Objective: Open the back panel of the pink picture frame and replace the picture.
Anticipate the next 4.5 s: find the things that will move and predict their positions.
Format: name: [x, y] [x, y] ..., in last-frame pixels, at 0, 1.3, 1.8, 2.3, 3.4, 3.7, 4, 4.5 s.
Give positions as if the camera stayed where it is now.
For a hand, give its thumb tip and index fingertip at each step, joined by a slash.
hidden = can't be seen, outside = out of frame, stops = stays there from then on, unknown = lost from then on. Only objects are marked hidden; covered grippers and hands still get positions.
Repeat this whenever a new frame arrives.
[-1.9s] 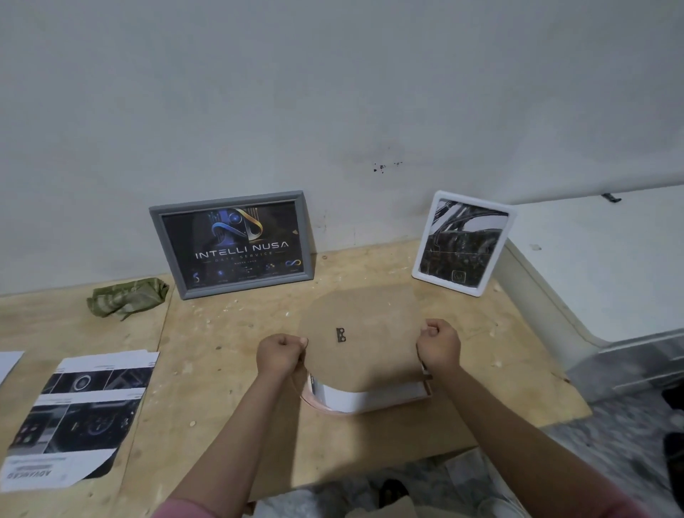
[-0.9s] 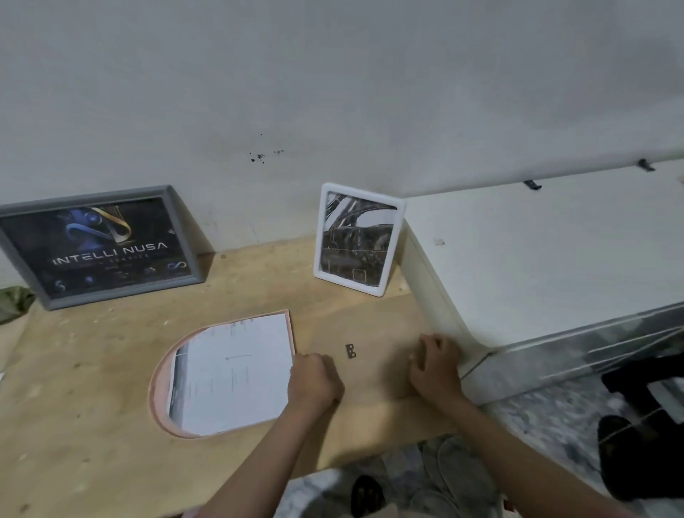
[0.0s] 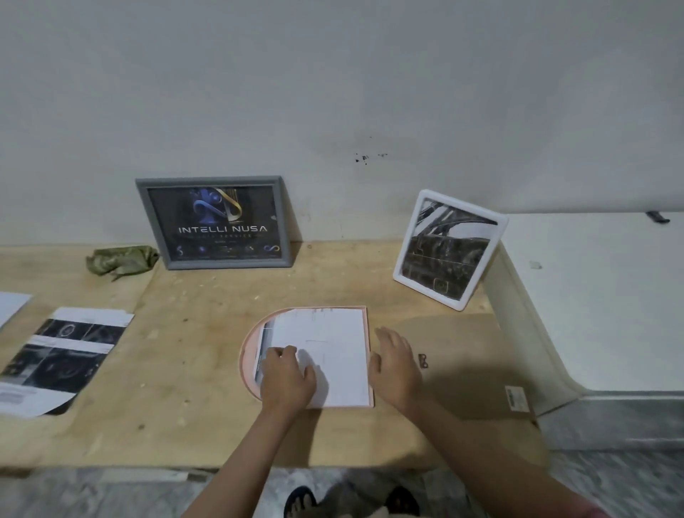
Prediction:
white-backed picture with cut corners: [317, 357] [305, 355] [309, 345] [198, 335] outside outside outside outside
left hand: [307, 366]/[294, 354] [263, 359]/[254, 352] [257, 337]/[249, 352] [139, 358]/[129, 373] outside outside outside outside
right hand: [373, 352]/[375, 329] [324, 359]/[349, 316] [355, 316]/[356, 327] [246, 301]/[245, 300] outside outside outside [67, 319]/[87, 302]

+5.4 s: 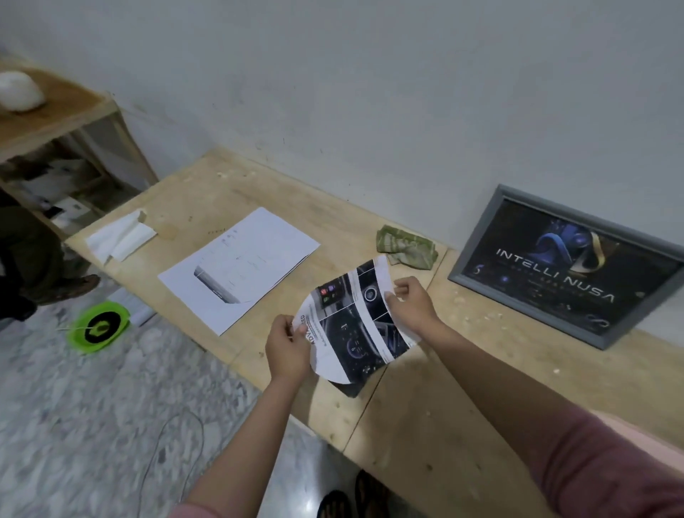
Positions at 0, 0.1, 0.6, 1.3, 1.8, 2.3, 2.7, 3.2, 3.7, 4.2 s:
car brochure picture: [353, 323] [358, 321] [508, 373] [640, 507] [617, 498] [616, 497] [634, 509] [606, 488] stops
left hand: [300, 325]/[299, 332] [300, 320]/[298, 326] [437, 349]/[447, 333] [583, 463]/[596, 470] [586, 472]/[583, 459] [631, 509]/[590, 464] [677, 517]/[641, 478] outside outside outside
right hand: [386, 291]/[395, 284] [395, 291]/[402, 289] [585, 383]/[575, 384] outside outside outside outside outside outside outside

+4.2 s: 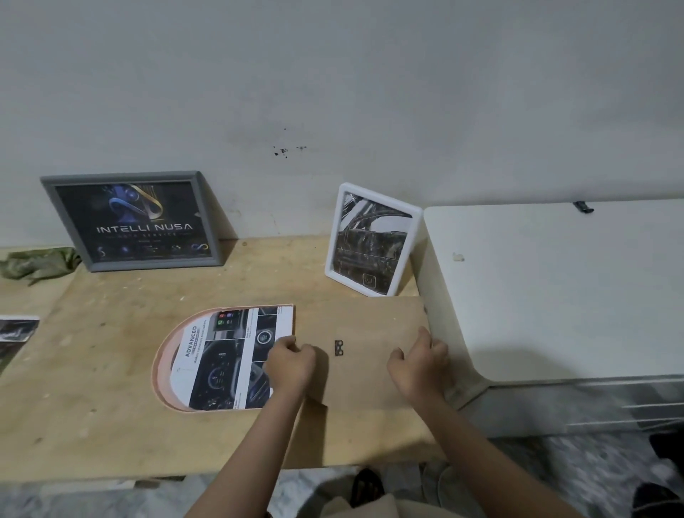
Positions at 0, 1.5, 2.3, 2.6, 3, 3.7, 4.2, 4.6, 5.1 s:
brown arched backing board: [366, 351] [230, 356] stops
left hand: [303, 347]/[294, 339] [179, 362]/[168, 361] [208, 389]/[173, 347] [210, 391]/[165, 350] [215, 394]/[194, 333] [220, 396]/[217, 332] [220, 395]/[211, 325] [213, 389]/[198, 327] [206, 383]/[189, 332]
right hand: [398, 352]/[422, 334] [258, 373]/[272, 363] [278, 388]/[293, 371] [275, 394]/[283, 381] [263, 366]/[278, 331] [249, 358]/[272, 335] [235, 356]/[244, 325] [235, 358]/[252, 333] [226, 372]/[251, 336]

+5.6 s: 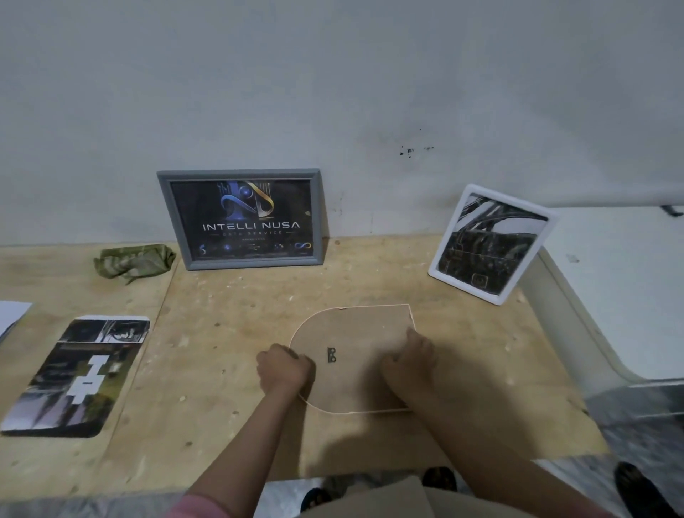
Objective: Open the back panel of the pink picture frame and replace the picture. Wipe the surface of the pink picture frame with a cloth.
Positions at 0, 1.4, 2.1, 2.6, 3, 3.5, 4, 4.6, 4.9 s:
pink arched picture frame: [356, 359] [355, 301] [365, 284] [229, 302] [60, 318] [31, 307] [35, 310] [47, 277] [88, 267]
car brochure picture: hidden [356, 296] [367, 280] [225, 298] [48, 314] [18, 301] [22, 304] [26, 284] [70, 250]
green cloth: [135, 262] [135, 262] [135, 262] [135, 262] [135, 262] [135, 262] [115, 262] [9, 240] [55, 306]
left hand: [303, 353]/[291, 357] [289, 250]/[303, 244] [307, 275]/[324, 294] [138, 321]/[172, 317] outside outside outside outside outside/[22, 269]
right hand: [389, 354]/[406, 334] [423, 274]/[437, 264] [407, 248]/[397, 266] [279, 254]/[271, 268] [157, 277]/[157, 277] [136, 267]/[110, 246] [139, 257]/[131, 257] [54, 267]/[1, 241] [89, 306]/[43, 301]

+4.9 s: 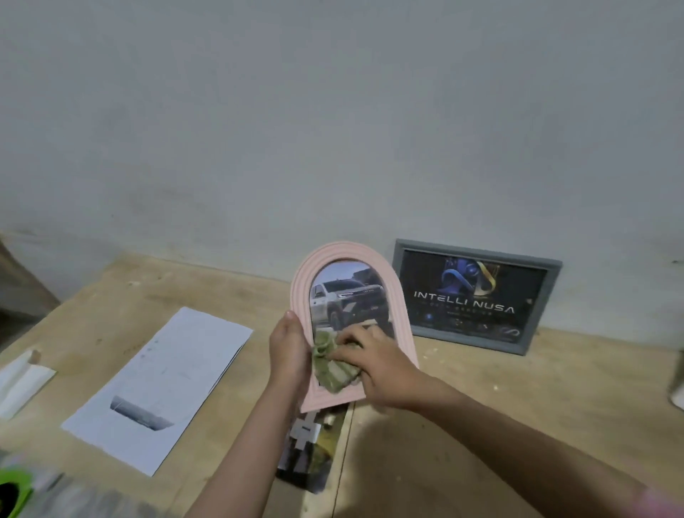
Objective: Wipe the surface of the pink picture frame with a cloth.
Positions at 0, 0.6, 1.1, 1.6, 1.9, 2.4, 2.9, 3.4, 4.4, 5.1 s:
pink arched picture frame: [353, 326] [458, 358] [505, 376] [652, 449] [670, 457] [611, 375] [666, 388] [643, 378] outside [658, 390]
car brochure picture: [351, 310] [444, 366] [505, 365] [651, 459] [671, 453] [613, 373] [662, 394] [645, 372] outside [662, 388]
green cloth: [335, 361] [436, 310] [491, 435] [579, 356] [639, 337] [623, 436] [624, 323] [589, 441] outside outside
left hand: [289, 311]/[313, 319] [394, 314]/[416, 326] [432, 332]/[449, 359] [560, 389]/[586, 422] [576, 399]/[594, 443] [535, 355]/[557, 394] [587, 352]/[602, 399] [558, 354]/[574, 392] [639, 378]/[614, 403] [594, 363]/[594, 397]
right hand: [365, 369]/[327, 354] [461, 342]/[435, 307] [534, 452]/[481, 428] [626, 400]/[565, 339] [681, 385]/[647, 320] [655, 468]/[614, 418] [655, 366]/[643, 306] [604, 455]/[578, 436] outside outside

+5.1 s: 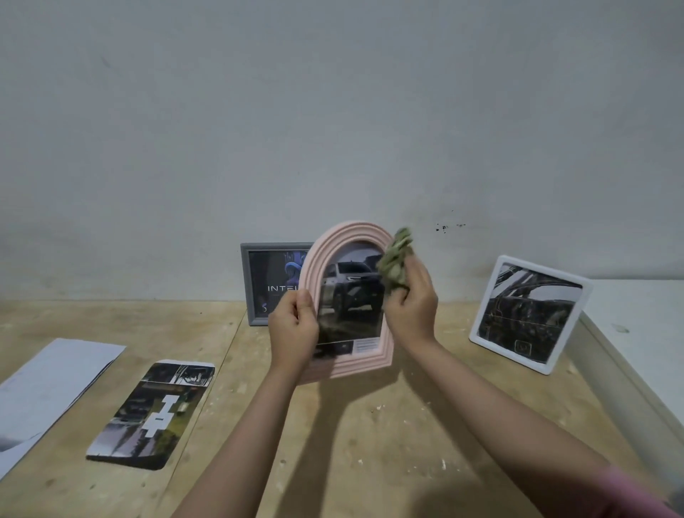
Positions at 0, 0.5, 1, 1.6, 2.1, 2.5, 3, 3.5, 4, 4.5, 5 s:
pink arched picture frame: [348, 301] [351, 303] [337, 314] [308, 313] [319, 305] [336, 328] [312, 322] [329, 313] [346, 327] [335, 308] [340, 317]
car brochure picture: [351, 299] [355, 290] [335, 301] [308, 310] [318, 301] [336, 327] [312, 318] [331, 310] [339, 344] [333, 290] [333, 317]
green cloth: [395, 260] [298, 283] [299, 349] [381, 340] [353, 352] [366, 255] [367, 320] [400, 266] [301, 279] [307, 325] [341, 249]
left hand: [303, 290]/[310, 315] [278, 276]/[312, 275] [286, 302]/[303, 310] [255, 307]/[272, 318] [260, 298]/[273, 316] [284, 303]/[291, 326] [251, 319]/[265, 339] [273, 307]/[283, 328] [292, 306]/[309, 327] [269, 288]/[290, 315] [287, 297]/[293, 327]
right hand: [402, 290]/[403, 253] [330, 313]/[295, 288] [335, 356]/[291, 352] [389, 340]/[379, 338] [370, 359]/[338, 349] [386, 279]/[367, 247] [387, 347]/[371, 304] [411, 297]/[409, 251] [337, 316]/[300, 276] [348, 348]/[296, 329] [359, 288]/[343, 249]

